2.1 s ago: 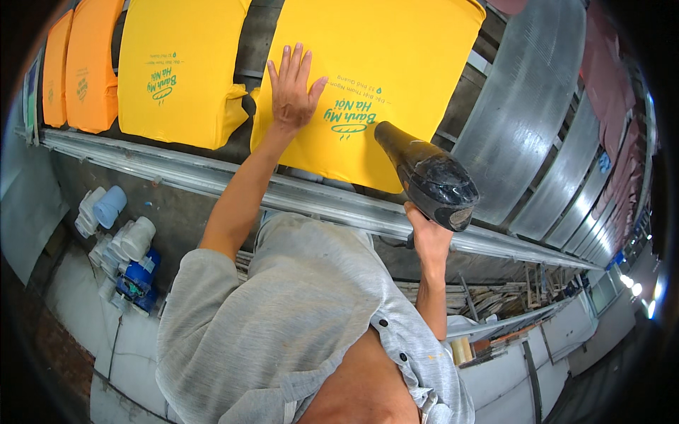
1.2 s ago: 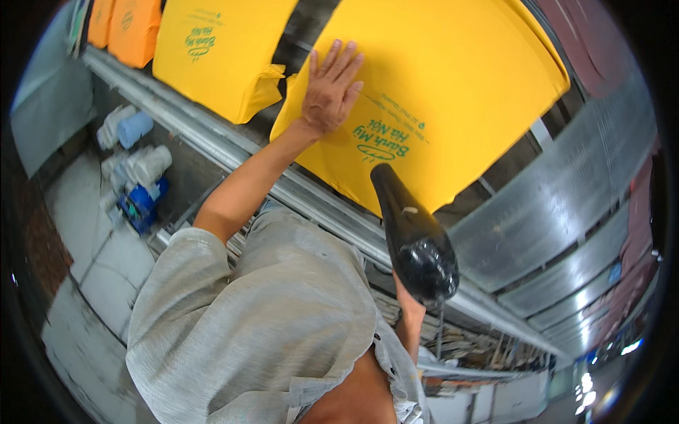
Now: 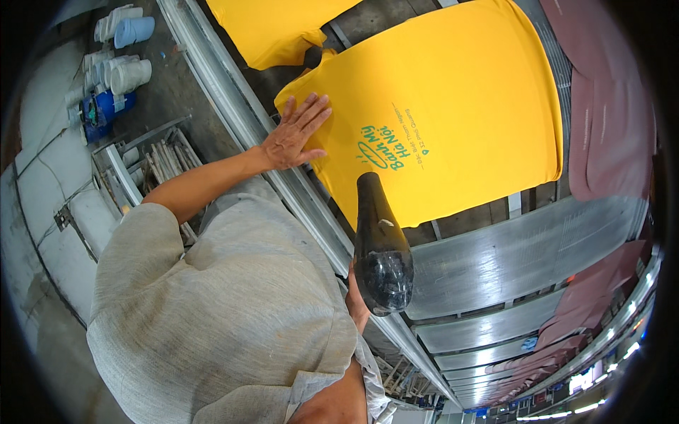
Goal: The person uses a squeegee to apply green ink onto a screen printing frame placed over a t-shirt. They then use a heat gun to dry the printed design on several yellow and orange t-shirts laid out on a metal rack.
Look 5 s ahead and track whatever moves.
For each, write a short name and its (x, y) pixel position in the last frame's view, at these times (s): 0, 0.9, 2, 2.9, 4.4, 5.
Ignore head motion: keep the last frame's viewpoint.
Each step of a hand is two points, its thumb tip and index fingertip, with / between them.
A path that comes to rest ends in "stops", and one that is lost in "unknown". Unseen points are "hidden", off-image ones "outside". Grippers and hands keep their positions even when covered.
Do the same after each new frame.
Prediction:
black hair dryer: (381, 254) (419, 235) (443, 241) (395, 238) (411, 247) (390, 227)
left hand: (324, 152)/(328, 109) (349, 129)/(354, 94) (347, 153)/(362, 120) (348, 155)/(371, 123) (353, 171)/(381, 139) (343, 174)/(367, 141)
right hand: (345, 271)/(359, 258) (381, 246)/(395, 236) (403, 238)/(417, 235) (359, 241)/(378, 236) (374, 239)/(395, 241) (357, 222)/(365, 225)

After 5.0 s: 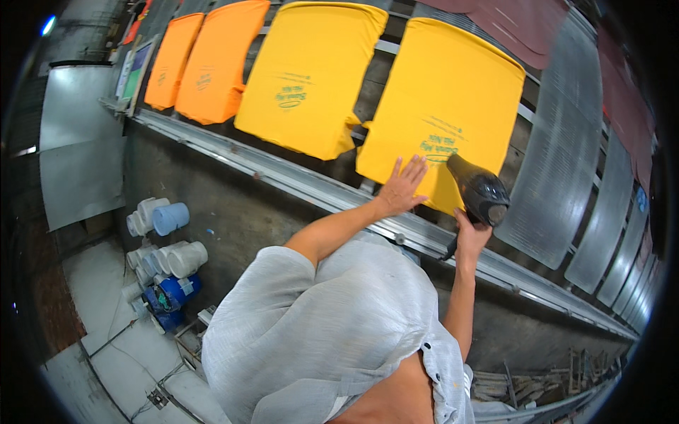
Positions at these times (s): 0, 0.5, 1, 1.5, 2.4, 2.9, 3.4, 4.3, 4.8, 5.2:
black hair dryer: (480, 192) (459, 228) (311, 130) (317, 116) (286, 122) (292, 137) (312, 130) (301, 86) (333, 94) (321, 124)
left hand: (427, 199)/(424, 167) (373, 164)/(361, 131) (287, 131)/(278, 110) unknown
right hand: (459, 209)/(466, 207) (426, 229)/(434, 225) (290, 154)/(302, 142) (294, 135)/(306, 128) (268, 140)/(279, 128) (275, 153)/(283, 141) (293, 146)/(298, 142) (283, 105)/(293, 105) (309, 111)/(317, 112) (298, 137)/(309, 136)

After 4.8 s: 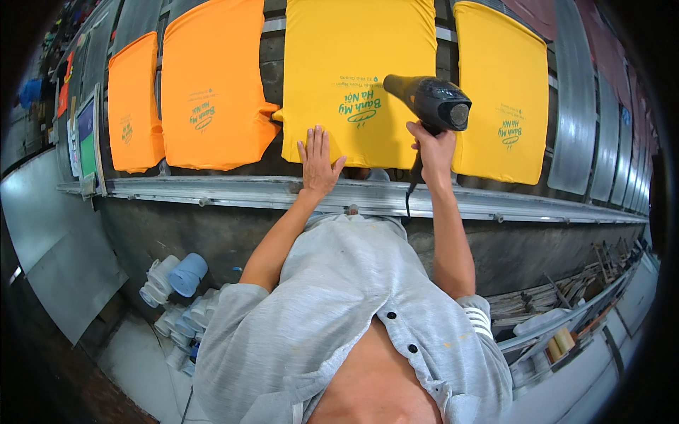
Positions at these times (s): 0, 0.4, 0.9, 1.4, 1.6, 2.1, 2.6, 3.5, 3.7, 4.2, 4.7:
black hair dryer: (433, 102) (434, 140) (255, 173) (219, 142) (221, 135) (202, 124) (225, 151) (229, 144) (227, 140) (224, 100) (211, 155)
left hand: (343, 157)/(324, 132) (337, 170)/(334, 147) (207, 137)/(195, 122) (203, 137)/(191, 118) (193, 119)/(184, 104) (200, 136)/(189, 119) (200, 145)/(188, 128) (205, 133)/(193, 114) (206, 136)/(193, 117) (210, 135)/(198, 115) (214, 170)/(203, 147)
right hand: (410, 124)/(414, 123) (406, 157)/(417, 153) (238, 196)/(242, 189) (201, 165)/(211, 154) (202, 157)/(212, 148) (187, 149)/(194, 137) (209, 177)/(219, 163) (214, 167)/(220, 160) (211, 161)/(219, 157) (207, 125)/(221, 119) (198, 177)/(208, 167)

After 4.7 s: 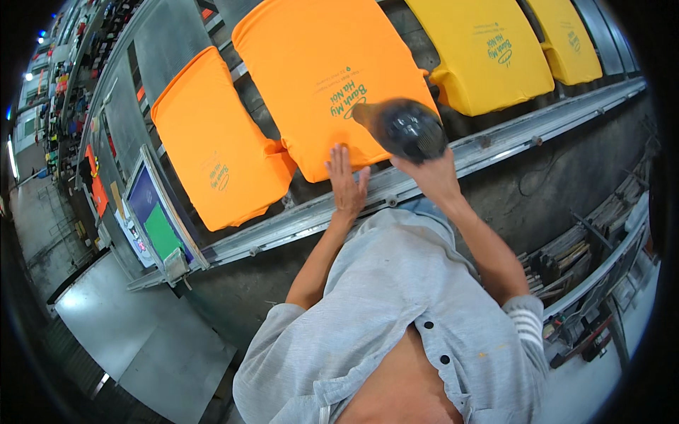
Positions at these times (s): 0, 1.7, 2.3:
black hair dryer: (403, 128) (236, 196) (227, 189)
left hand: (367, 170)/(343, 148) (237, 202)/(217, 194) (216, 207)/(202, 197)
right hand: (395, 162)/(400, 147) (231, 219)/(234, 213) (226, 211)/(230, 205)

